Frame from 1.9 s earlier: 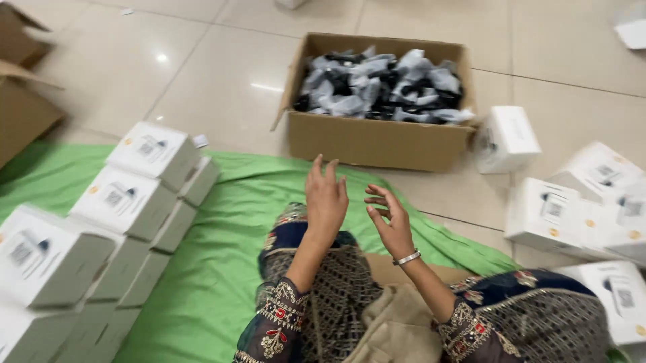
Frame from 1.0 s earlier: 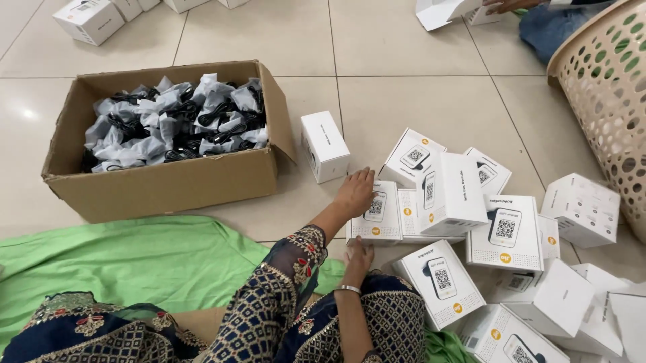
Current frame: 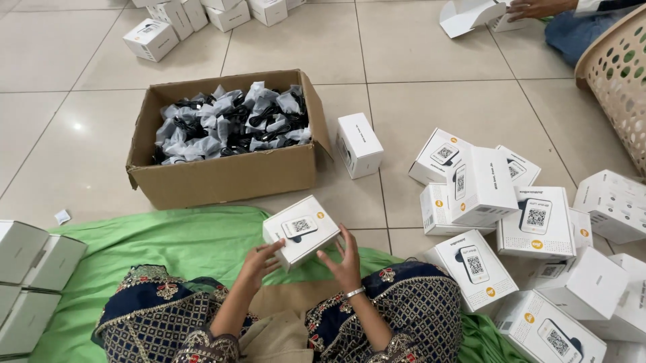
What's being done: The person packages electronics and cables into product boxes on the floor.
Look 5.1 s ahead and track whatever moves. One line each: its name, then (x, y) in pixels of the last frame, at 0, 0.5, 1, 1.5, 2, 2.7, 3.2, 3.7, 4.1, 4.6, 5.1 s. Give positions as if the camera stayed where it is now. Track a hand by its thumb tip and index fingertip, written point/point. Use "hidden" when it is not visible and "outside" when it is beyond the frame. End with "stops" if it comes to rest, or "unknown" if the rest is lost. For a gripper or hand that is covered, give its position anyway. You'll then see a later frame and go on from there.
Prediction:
white product box with hinged lid: (301, 231) (307, 233) (304, 233) (320, 229) (317, 222) (311, 220) (310, 220) (307, 219) (308, 218) (312, 220) (314, 211)
left hand: (281, 243)/(269, 247) (292, 249)/(289, 257) (287, 248)/(289, 251) (320, 246)/(338, 250) (293, 150)/(295, 142) (310, 241)/(310, 215) (305, 234)/(308, 213) (303, 237)/(312, 201) (312, 249)/(313, 237) (314, 260)/(316, 248) (232, 166)/(232, 160)
right hand: (321, 249)/(344, 224) (318, 261)/(332, 229) (330, 250)/(342, 244) (317, 259)/(326, 251) (316, 267)/(316, 242) (315, 269)/(313, 261) (315, 272)/(313, 261) (312, 276)/(315, 256) (314, 269)/(313, 260) (314, 272)/(318, 269) (247, 211)/(245, 176)

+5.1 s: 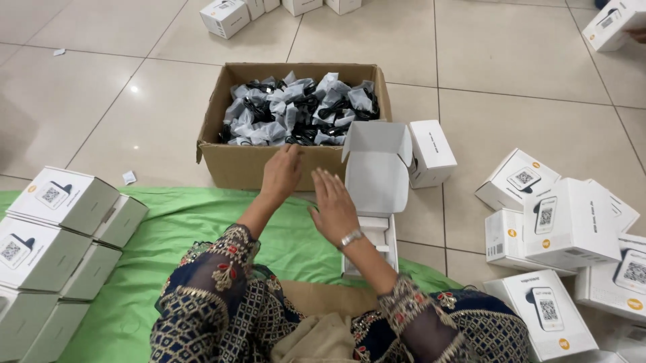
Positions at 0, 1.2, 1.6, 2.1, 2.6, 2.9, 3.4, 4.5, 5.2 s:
wrapped power adapter with black cable: hidden (282, 92) (296, 160) (371, 227) (375, 241) (379, 250) (383, 245) (369, 234) (368, 235)
left hand: (301, 158)/(302, 152) (293, 103)/(283, 97) (295, 160)/(292, 159) (366, 240)/(367, 230) (370, 256)/(382, 222) (377, 256)/(377, 237) (368, 232)/(367, 233) (365, 242)/(354, 223) (354, 242)/(356, 226)
right hand: (310, 208)/(316, 171) (308, 157)/(304, 138) (302, 190)/(300, 166) (393, 258)/(396, 248) (395, 249)/(401, 234) (396, 252)/(394, 236) (387, 260)/(389, 235) (373, 247)/(375, 233) (371, 245)/(374, 234)

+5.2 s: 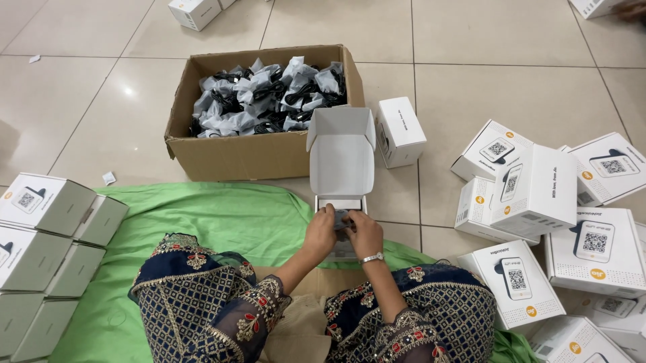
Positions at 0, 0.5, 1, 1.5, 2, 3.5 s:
white product box with hinged lid: (341, 201) (341, 201) (341, 201) (341, 201) (341, 201) (325, 224)
left hand: (330, 227)/(330, 211) (330, 224)/(332, 208) (328, 219)/(333, 205) (331, 245)/(331, 234) (325, 223)/(329, 214) (321, 216)/(309, 210)
right hand: (345, 229)/(346, 218) (348, 225)/(347, 215) (351, 225)/(347, 218) (352, 222)/(341, 214) (341, 227)/(347, 212) (345, 245)/(343, 228)

